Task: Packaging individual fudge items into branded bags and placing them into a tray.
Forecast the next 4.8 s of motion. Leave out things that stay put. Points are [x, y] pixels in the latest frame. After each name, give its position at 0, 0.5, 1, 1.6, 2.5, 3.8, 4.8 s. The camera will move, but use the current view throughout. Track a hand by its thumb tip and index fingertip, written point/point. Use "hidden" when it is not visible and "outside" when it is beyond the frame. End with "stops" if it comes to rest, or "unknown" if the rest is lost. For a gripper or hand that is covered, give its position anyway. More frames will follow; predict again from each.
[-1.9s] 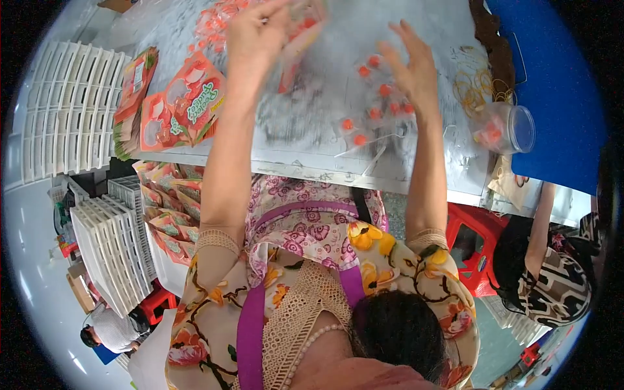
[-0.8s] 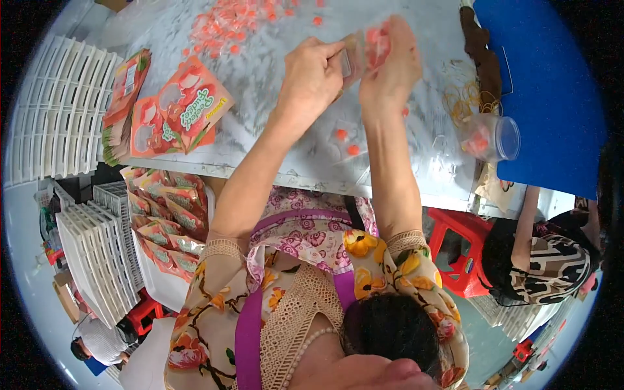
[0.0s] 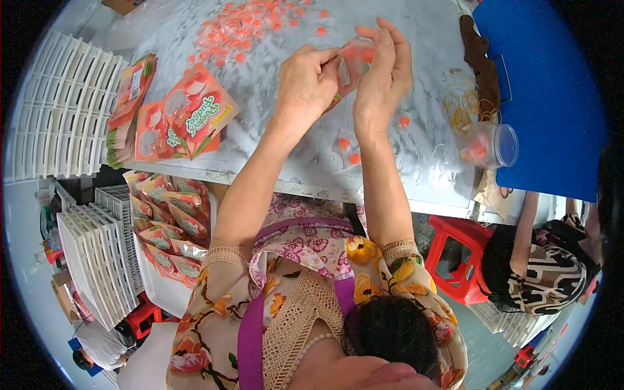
orange fudge pouch: [343, 76] [317, 86] [300, 59] [274, 73] [315, 91] [320, 93] [277, 135]
handful of wrapped red candies: [359, 57] [336, 54] [316, 24] hidden hidden hidden hidden
pair of wrapped red candies: [349, 151] [349, 151] [349, 151] [349, 151] [373, 122] hidden hidden
left hand: [332, 62]/[339, 54] [321, 49]/[328, 46] [279, 24]/[288, 9] [262, 32]/[274, 14] [301, 72]/[316, 53] [290, 64]/[297, 58] [271, 118]/[268, 108]
right hand: [386, 38]/[377, 25] [350, 15]/[347, 5] outside [382, 77]/[378, 67] [368, 116]/[368, 112] [357, 101]/[354, 95] [293, 110]/[297, 92]

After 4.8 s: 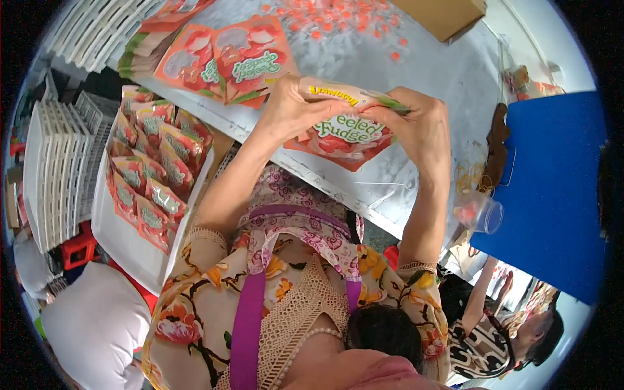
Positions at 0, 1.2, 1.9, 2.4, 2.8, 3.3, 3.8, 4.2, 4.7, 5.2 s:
orange fudge pouch: [343, 127] [273, 135] [189, 184] [146, 256] [149, 239] stops
left hand: [344, 109]/[344, 99] [261, 122]/[262, 112] [169, 179]/[169, 169] [130, 245]/[132, 241] [183, 174]/[183, 165] [325, 133]/[333, 127] [326, 132]/[334, 128] [325, 132]/[334, 128] [327, 132]/[335, 130] [330, 133]/[339, 130]
right hand: [372, 114]/[380, 101] [286, 121]/[314, 104] [213, 175]/[232, 164] [388, 27]/[392, 20] [376, 32]/[378, 29] [434, 108]/[431, 102] [403, 139]/[416, 117] [392, 117]/[395, 100] [415, 126]/[404, 110] [370, 52]/[365, 37]

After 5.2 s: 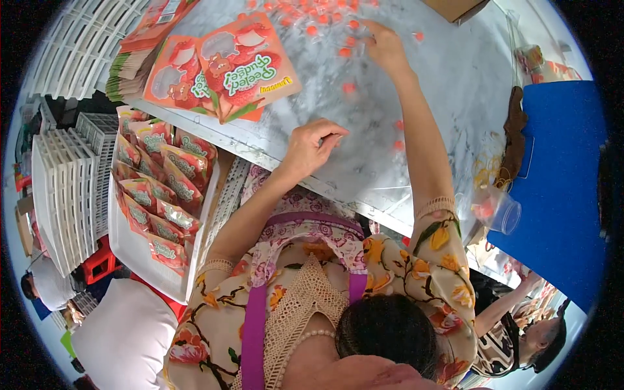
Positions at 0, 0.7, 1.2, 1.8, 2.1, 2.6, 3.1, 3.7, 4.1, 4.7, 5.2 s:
orange fudge pouch: [247, 66] [247, 66] [247, 66] [247, 67] [245, 65] [244, 65] [245, 65] [243, 62] [244, 60] [236, 57] [252, 58]
handful of wrapped red candies: [399, 136] [399, 136] [399, 136] [385, 123] [393, 130] [393, 130] [393, 130] [393, 130] [393, 130] [393, 130] [402, 123]
left hand: [334, 135]/[343, 131] [339, 137]/[344, 133] [332, 133]/[339, 126] [261, 107]/[250, 81] [268, 115]/[257, 86] [263, 108]/[252, 85] [261, 107]/[249, 84] [260, 105]/[250, 84] [252, 105]/[251, 87] [252, 90]/[249, 84] [264, 89]/[258, 88]
right hand: [369, 39]/[362, 23] [351, 27]/[332, 18] [358, 40]/[349, 29] [368, 114]/[364, 97] [351, 32]/[343, 16] [374, 37]/[364, 27] [380, 55]/[377, 47] [348, 56]/[351, 37] [350, 76]/[359, 57] [368, 98]/[378, 76] [284, 96]/[275, 87]

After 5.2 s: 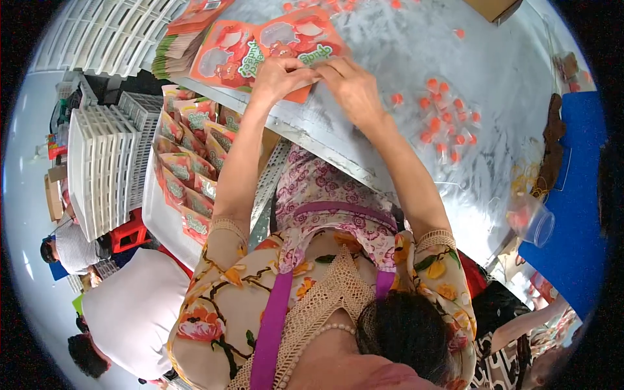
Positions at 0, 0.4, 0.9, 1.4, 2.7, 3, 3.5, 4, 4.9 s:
orange fudge pouch: [300, 44] [312, 44] [348, 65] [355, 51] [380, 79] [379, 76] [374, 60] [370, 71] [374, 77]
handful of wrapped red candies: [445, 117] [445, 117] [445, 117] [425, 105] [428, 76] [418, 77] hidden hidden hidden
handful of wrapped red candies: hidden hidden hidden hidden [463, 138] [463, 138] [463, 138] [446, 136] [435, 128]
left hand: [312, 75]/[306, 74] [314, 68]/[318, 66] [318, 41]/[339, 36] [331, 36]/[350, 27] [399, 65]/[410, 57] [410, 60]/[419, 54] [385, 31]/[396, 22] [390, 38]/[391, 27] [398, 51]/[395, 43]
right hand: [330, 82]/[321, 72] [338, 90]/[330, 82] [355, 119]/[350, 97] [404, 116]/[412, 90] [453, 65]/[445, 58] [438, 61]/[440, 52] [427, 56]/[446, 51] [414, 120]/[426, 98] [417, 117]/[425, 107]

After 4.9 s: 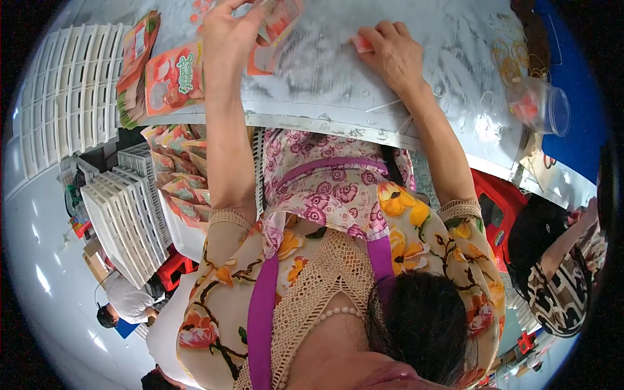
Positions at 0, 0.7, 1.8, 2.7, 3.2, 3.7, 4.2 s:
orange fudge pouch: [275, 31] [333, 16] [301, 10] [317, 16] [333, 23] [312, 0] [258, 50]
handful of wrapped red candies: [366, 44] outside outside hidden hidden hidden hidden
left hand: outside [322, 2]/outside outside outside outside outside [218, 47]/[222, 29]
right hand: [362, 46]/[364, 32] outside [377, 20]/[379, 10] [330, 41]/[339, 21] [382, 18]/[382, 13] outside [288, 5]/[294, 0]

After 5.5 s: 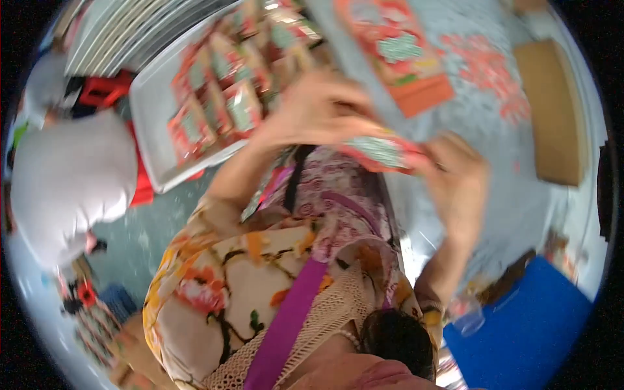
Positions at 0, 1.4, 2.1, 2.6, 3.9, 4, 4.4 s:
orange fudge pouch: [378, 151] [197, 145] [197, 145] [197, 145] [197, 145] [197, 145] hidden
handful of wrapped red candies: hidden [492, 182] [477, 219] [463, 223] [466, 226] stops
left hand: [380, 136]/[371, 119] [411, 167]/[421, 163] [433, 174]/[441, 175] [457, 197]/[465, 191] [448, 168]/[477, 159] [452, 182]/[478, 170] [475, 95]/[489, 88]
right hand: [405, 159]/[426, 153] [499, 175]/[499, 168] [470, 211]/[488, 200] [465, 226]/[474, 211] [482, 184]/[487, 162] [479, 193]/[483, 171] [478, 225]/[486, 207]

